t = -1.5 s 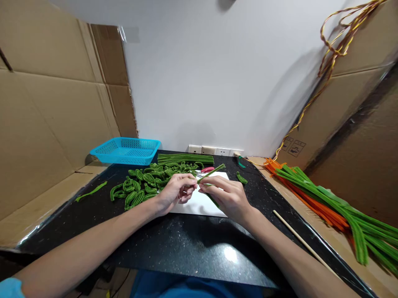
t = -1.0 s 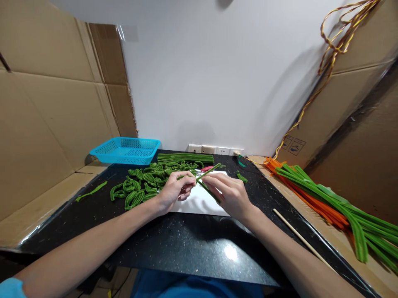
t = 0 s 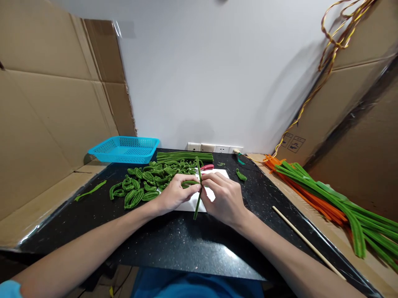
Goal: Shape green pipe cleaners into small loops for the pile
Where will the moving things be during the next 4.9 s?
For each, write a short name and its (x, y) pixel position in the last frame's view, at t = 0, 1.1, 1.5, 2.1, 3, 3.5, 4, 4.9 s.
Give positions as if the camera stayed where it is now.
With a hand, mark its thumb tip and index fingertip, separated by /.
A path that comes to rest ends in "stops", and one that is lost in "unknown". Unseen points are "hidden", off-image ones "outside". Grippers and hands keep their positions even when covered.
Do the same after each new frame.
green pipe cleaner: (200, 184) (201, 182) (200, 183) (200, 183) (199, 180) (201, 182) (199, 183) (197, 191)
left hand: (204, 186)/(198, 191) (202, 183)/(198, 188) (198, 184)/(199, 189) (200, 181)/(195, 186) (199, 180)/(195, 185) (201, 181)/(196, 186) (200, 184)/(195, 187) (202, 193)/(193, 198)
right hand: (204, 186)/(201, 190) (203, 181)/(203, 189) (197, 178)/(201, 193) (206, 184)/(202, 181) (200, 179)/(205, 191) (203, 185)/(200, 189) (198, 180)/(206, 191) (199, 194)/(204, 201)

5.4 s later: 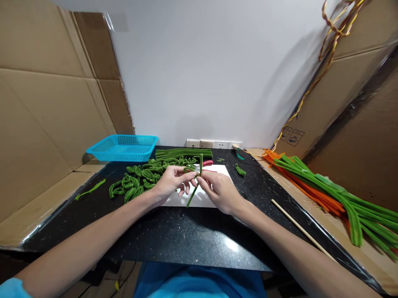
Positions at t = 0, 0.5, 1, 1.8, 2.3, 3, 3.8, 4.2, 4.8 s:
left hand: (197, 173)/(196, 181) (199, 171)/(201, 178) (200, 175)/(194, 158) (194, 167)/(194, 162) (199, 172)/(198, 171) (195, 168)/(192, 167) (196, 169)/(194, 168) (200, 173)/(197, 172) (198, 171)/(191, 158)
right hand: (199, 178)/(202, 187) (198, 175)/(197, 175) (200, 173)/(195, 168) (201, 172)/(196, 167) (201, 172)/(197, 167) (202, 170)/(197, 166) (202, 172)/(195, 167) stops

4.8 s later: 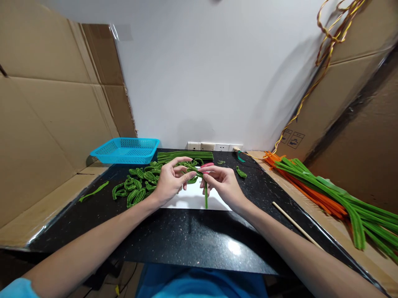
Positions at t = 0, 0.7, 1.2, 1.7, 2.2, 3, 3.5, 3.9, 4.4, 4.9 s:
green pipe cleaner: (199, 173) (199, 175) (200, 176) (199, 181) (203, 183) (199, 178) (200, 178) (202, 177) (195, 171) (200, 173)
left hand: (199, 174)/(192, 161) (197, 172)/(195, 172) (199, 174)/(199, 177) (202, 179)/(196, 182) (205, 182)/(200, 179) (200, 172)/(196, 172) (200, 175)/(198, 173) (199, 177)/(196, 174) (196, 174)/(190, 171) (203, 178)/(201, 178)
right hand: (202, 174)/(196, 172) (201, 180)/(202, 175) (203, 177)/(208, 178) (203, 177)/(203, 173) (201, 176)/(200, 175) (201, 176)/(198, 174) (201, 176)/(199, 174) (205, 170)/(204, 170) (202, 172)/(202, 170) (204, 170)/(206, 167)

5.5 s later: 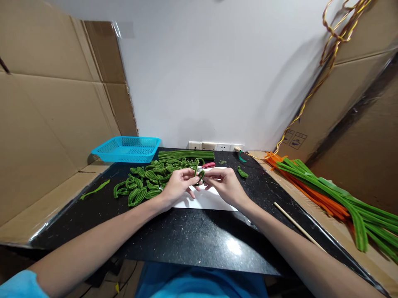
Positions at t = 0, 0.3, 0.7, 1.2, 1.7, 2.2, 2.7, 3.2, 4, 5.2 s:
left hand: (204, 178)/(201, 179) (205, 179)/(202, 180) (206, 178)/(203, 180) (207, 177)/(200, 178) (206, 177)/(200, 179) (203, 179)/(197, 180) (208, 181)/(200, 184) (210, 185)/(205, 185) (203, 176)/(201, 179) (208, 181)/(204, 186)
right hand: (201, 177)/(197, 178) (202, 177)/(202, 168) (204, 179)/(201, 168) (202, 180)/(201, 166) (198, 184)/(200, 171) (200, 177)/(199, 175) (201, 176)/(204, 180) (209, 176)/(199, 173) (206, 180)/(202, 177) (210, 183)/(201, 182)

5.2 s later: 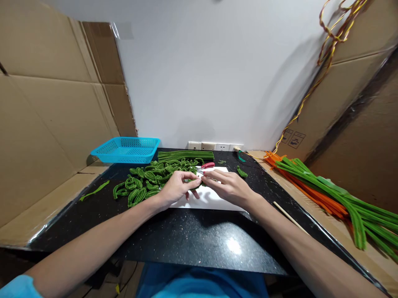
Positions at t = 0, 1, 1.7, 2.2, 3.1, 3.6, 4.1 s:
left hand: (207, 181)/(203, 186) (204, 178)/(200, 187) (204, 176)/(194, 185) (204, 180)/(193, 190) (198, 186)/(197, 192) (201, 186)/(194, 196) (198, 189)/(197, 195)
right hand: (210, 183)/(201, 181) (205, 174)/(205, 181) (205, 177)/(205, 182) (208, 181)/(201, 179) (198, 182)/(203, 192) (206, 188)/(202, 188) (196, 178)/(203, 191)

